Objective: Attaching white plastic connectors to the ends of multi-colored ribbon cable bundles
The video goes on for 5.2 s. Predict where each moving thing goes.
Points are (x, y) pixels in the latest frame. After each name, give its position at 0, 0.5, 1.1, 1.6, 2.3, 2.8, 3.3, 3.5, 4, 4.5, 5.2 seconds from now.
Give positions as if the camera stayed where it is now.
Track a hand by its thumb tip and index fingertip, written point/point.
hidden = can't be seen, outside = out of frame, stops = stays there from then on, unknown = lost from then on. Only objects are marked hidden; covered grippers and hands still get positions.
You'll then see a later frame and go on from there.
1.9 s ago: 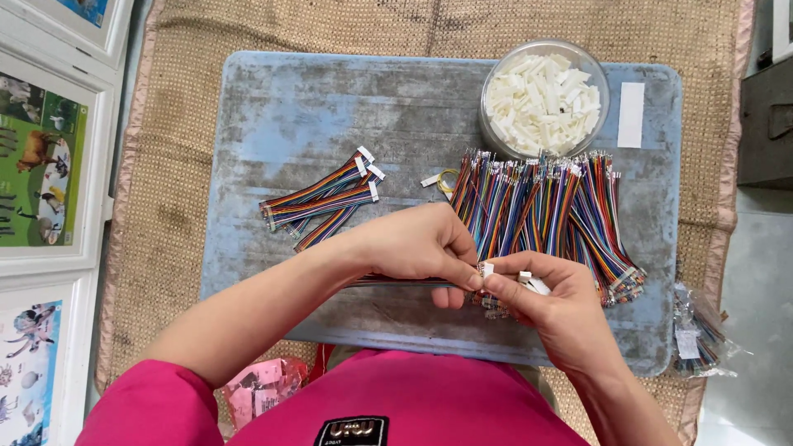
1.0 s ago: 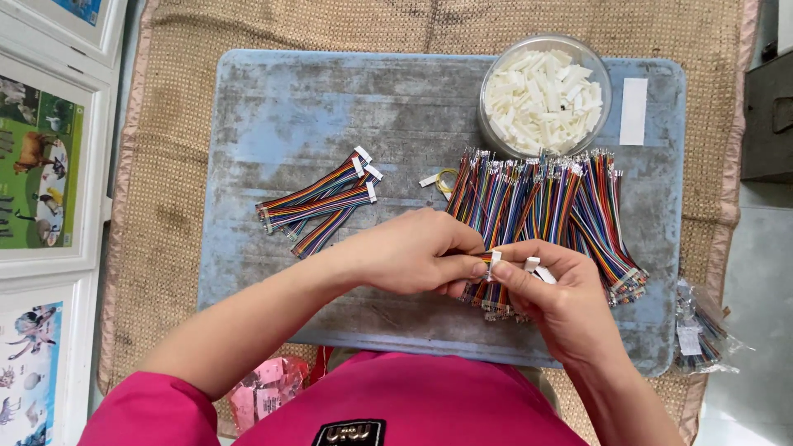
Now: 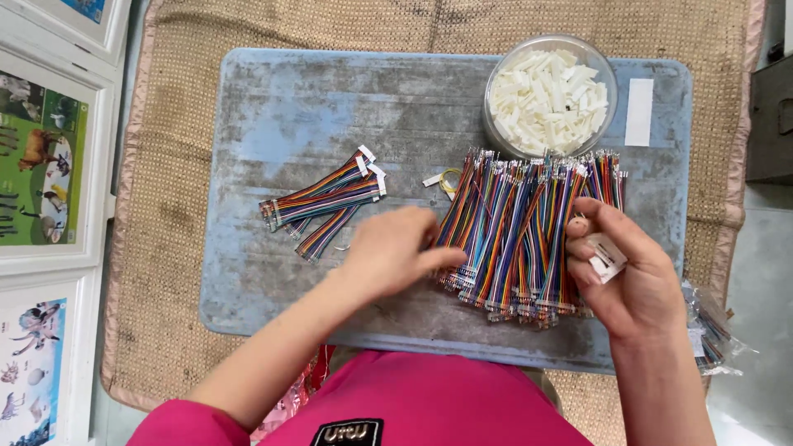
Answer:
rainbow ribbon cable: (463, 229) (465, 233) (460, 236) (455, 292) (451, 300) (444, 304) (450, 284) (446, 276) (431, 286) (425, 293) (413, 293)
handful of white plastic connectors: (605, 258) (559, 284) (508, 313) hidden hidden hidden hidden (524, 257) (516, 289) hidden hidden
white plastic connector: hidden hidden hidden hidden hidden hidden hidden hidden (500, 243) (484, 268) (490, 279)
left hand: (459, 255)/(426, 236) (457, 271)/(434, 279) (471, 256)/(484, 254) (496, 257)/(504, 261) (500, 266)/(503, 277) (494, 267)/(495, 280) (490, 257)/(497, 265) (482, 249)/(494, 252) (468, 276)/(480, 279) (472, 288)/(481, 294) (471, 291)/(470, 300)
right hand: (602, 214)/(579, 208) (467, 282)/(468, 305) (464, 310)/(457, 323) (519, 259)/(493, 251) (525, 243)/(488, 238) (503, 246)/(481, 236) (506, 234)/(485, 240) (533, 230)/(497, 212) (497, 253)/(476, 231) (490, 276)/(478, 265) (497, 281)/(482, 269)

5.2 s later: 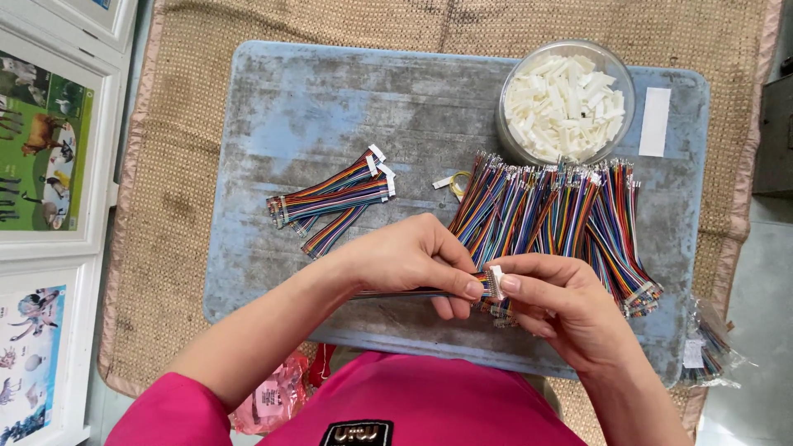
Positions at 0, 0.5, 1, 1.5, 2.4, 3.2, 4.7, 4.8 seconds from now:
rainbow ribbon cable: (419, 292) (415, 288) (417, 291) (422, 276) (366, 212) (343, 223) stops
white plastic connector: (497, 281) (494, 280) (487, 279) (482, 271) (422, 189) (397, 184) stops
left hand: (480, 293)/(477, 302) (479, 290)/(470, 300) (479, 291)/(472, 303) (471, 272)/(445, 283) (420, 210)/(414, 191) (397, 355)/(410, 302) unknown
right hand: (505, 284)/(490, 270) (499, 281)/(491, 272) (488, 287)/(486, 279) (482, 277)/(484, 271) (608, 223)/(599, 220) (601, 329)/(603, 317) outside outside

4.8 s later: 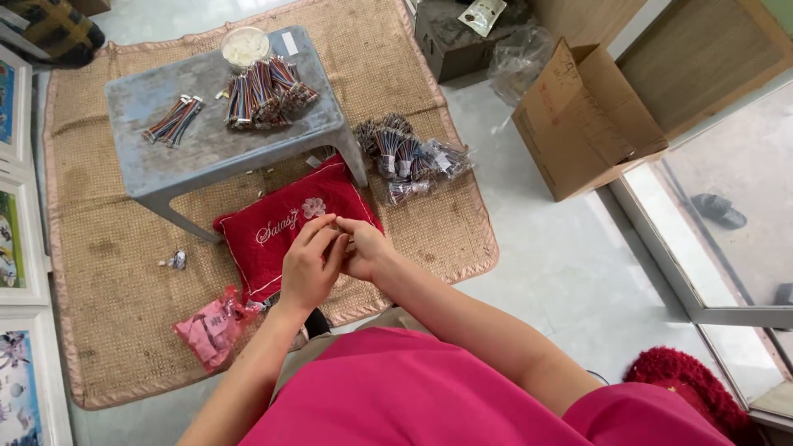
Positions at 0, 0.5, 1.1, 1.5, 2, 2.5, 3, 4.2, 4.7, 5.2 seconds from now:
rainbow ribbon cable: hidden hidden hidden hidden hidden (306, 93) (306, 93) (296, 81) (288, 76) (268, 50)
handful of white plastic connectors: hidden hidden hidden hidden hidden hidden hidden (329, 83) (318, 70) (295, 51)
left hand: (346, 236)/(343, 236) (342, 270)/(340, 270) (344, 256)/(342, 256) (278, 206)/(279, 207) (237, 156)/(231, 144) (229, 150)/(227, 129) (233, 153)/(230, 133) (266, 84)/(266, 68) (273, 81)/(269, 78) (274, 74)/(275, 75)
right hand: (337, 215)/(334, 228) (332, 236)/(326, 247) (341, 236)/(337, 245) (294, 202)/(290, 211) (319, 121)/(314, 133) (338, 95)/(345, 107) (344, 107)/(345, 113) (317, 89)/(319, 95) (305, 76)/(312, 84) (283, 56)/(285, 64)

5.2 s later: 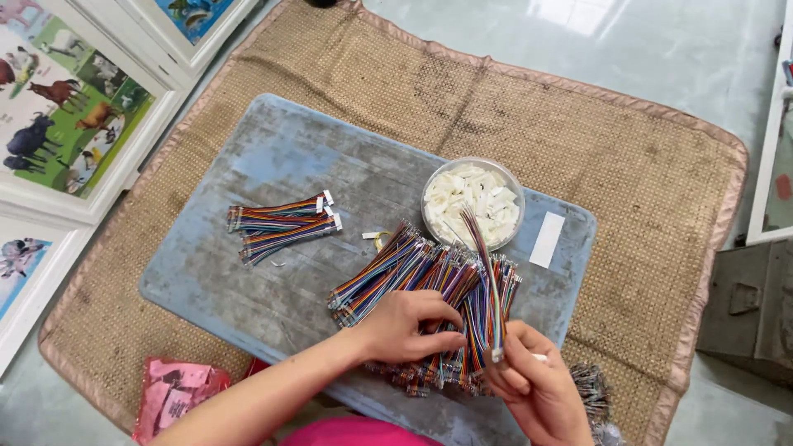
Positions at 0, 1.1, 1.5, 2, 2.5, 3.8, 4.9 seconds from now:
rainbow ribbon cable: (491, 285) (418, 268) (388, 292) (349, 330) (361, 318) (342, 323) (343, 286)
handful of white plastic connectors: (539, 359) (439, 356) (411, 371) (453, 319) hidden hidden hidden
white plastic connector: hidden hidden hidden hidden hidden (395, 315) (409, 303)
left hand: (460, 336)/(463, 324) (418, 277)/(434, 285) (392, 238)/(413, 247) (404, 307)/(405, 316) (402, 295)/(402, 305) (376, 325)/(384, 333) (381, 301)/(386, 307)
right hand: (507, 340)/(496, 354) (402, 332)/(399, 344) (371, 361)/(373, 377) (411, 279)/(406, 283) (427, 270)/(396, 281) (400, 317)/(395, 306) (413, 311)/(409, 288)

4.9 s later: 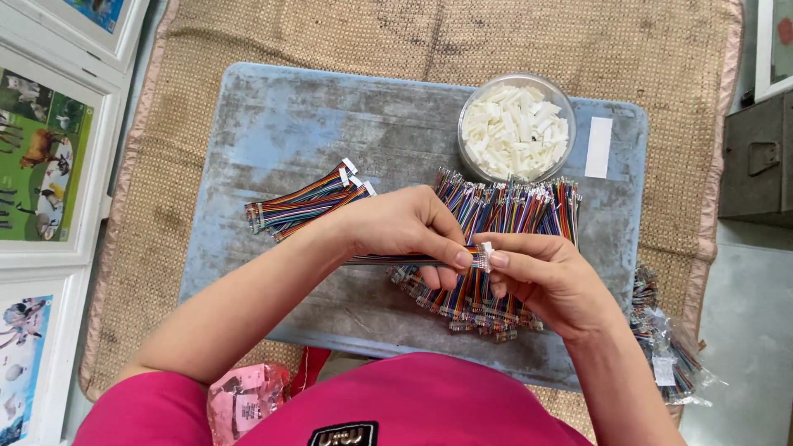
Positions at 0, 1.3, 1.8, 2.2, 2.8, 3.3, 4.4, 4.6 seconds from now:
handful of white plastic connectors: hidden hidden hidden (518, 300) (514, 290) (511, 283) hidden hidden
white plastic connector: (487, 256) (485, 262) (485, 262) (482, 268) (481, 259) (471, 268) (474, 261) (483, 254)
left hand: (467, 264)/(470, 268) (463, 270)/(466, 272) (465, 275)/(470, 276) (464, 277)/(467, 276) (468, 270)/(469, 275) (454, 276)/(450, 294) (456, 263)/(445, 279) (463, 266)/(453, 256)
right hand: (495, 264)/(480, 241) (492, 266)/(477, 248) (489, 265)/(481, 249) (486, 267)/(476, 253) (482, 267)/(480, 255) (468, 272)/(467, 262) (474, 262)/(472, 253) (485, 257)/(480, 247)

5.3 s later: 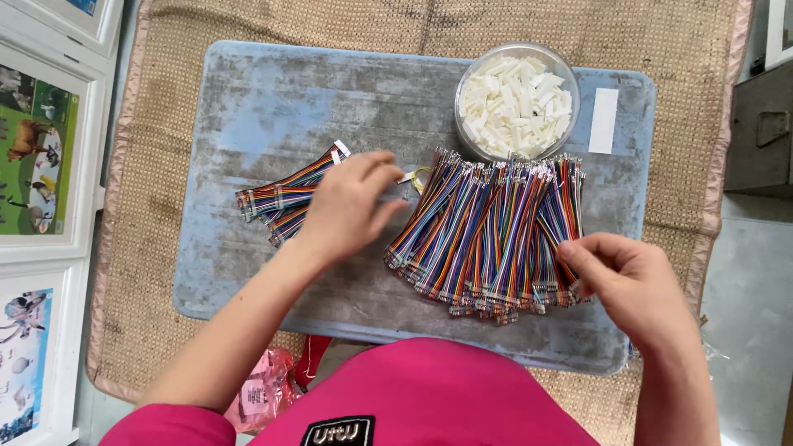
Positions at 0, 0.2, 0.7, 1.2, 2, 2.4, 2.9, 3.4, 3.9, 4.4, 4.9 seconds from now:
rainbow ribbon cable: (508, 235) (508, 235) (487, 244) (466, 223) (457, 263) (460, 293) (454, 290) (452, 294) (449, 299) (446, 303) (444, 284)
white plastic connector: (407, 196) (385, 185) stops
left hand: (409, 209)/(405, 186) (468, 312)/(465, 278) (458, 296)/(449, 274) (473, 278)/(492, 267) (484, 217)/(495, 219) (499, 263)/(487, 279) (496, 255)/(499, 264) (488, 261)/(489, 274) (490, 264)/(491, 270) (493, 272)/(492, 276) (488, 252)/(493, 257)
right hand: (560, 249)/(559, 268) (525, 276)/(535, 303) (468, 295)/(467, 322) (467, 296)/(468, 321) (504, 268)/(486, 250) (509, 231)/(486, 228) (508, 234)/(494, 227) (503, 237)/(483, 230) (499, 236)/(483, 232) (495, 236)/(480, 237) (509, 224)/(492, 220)

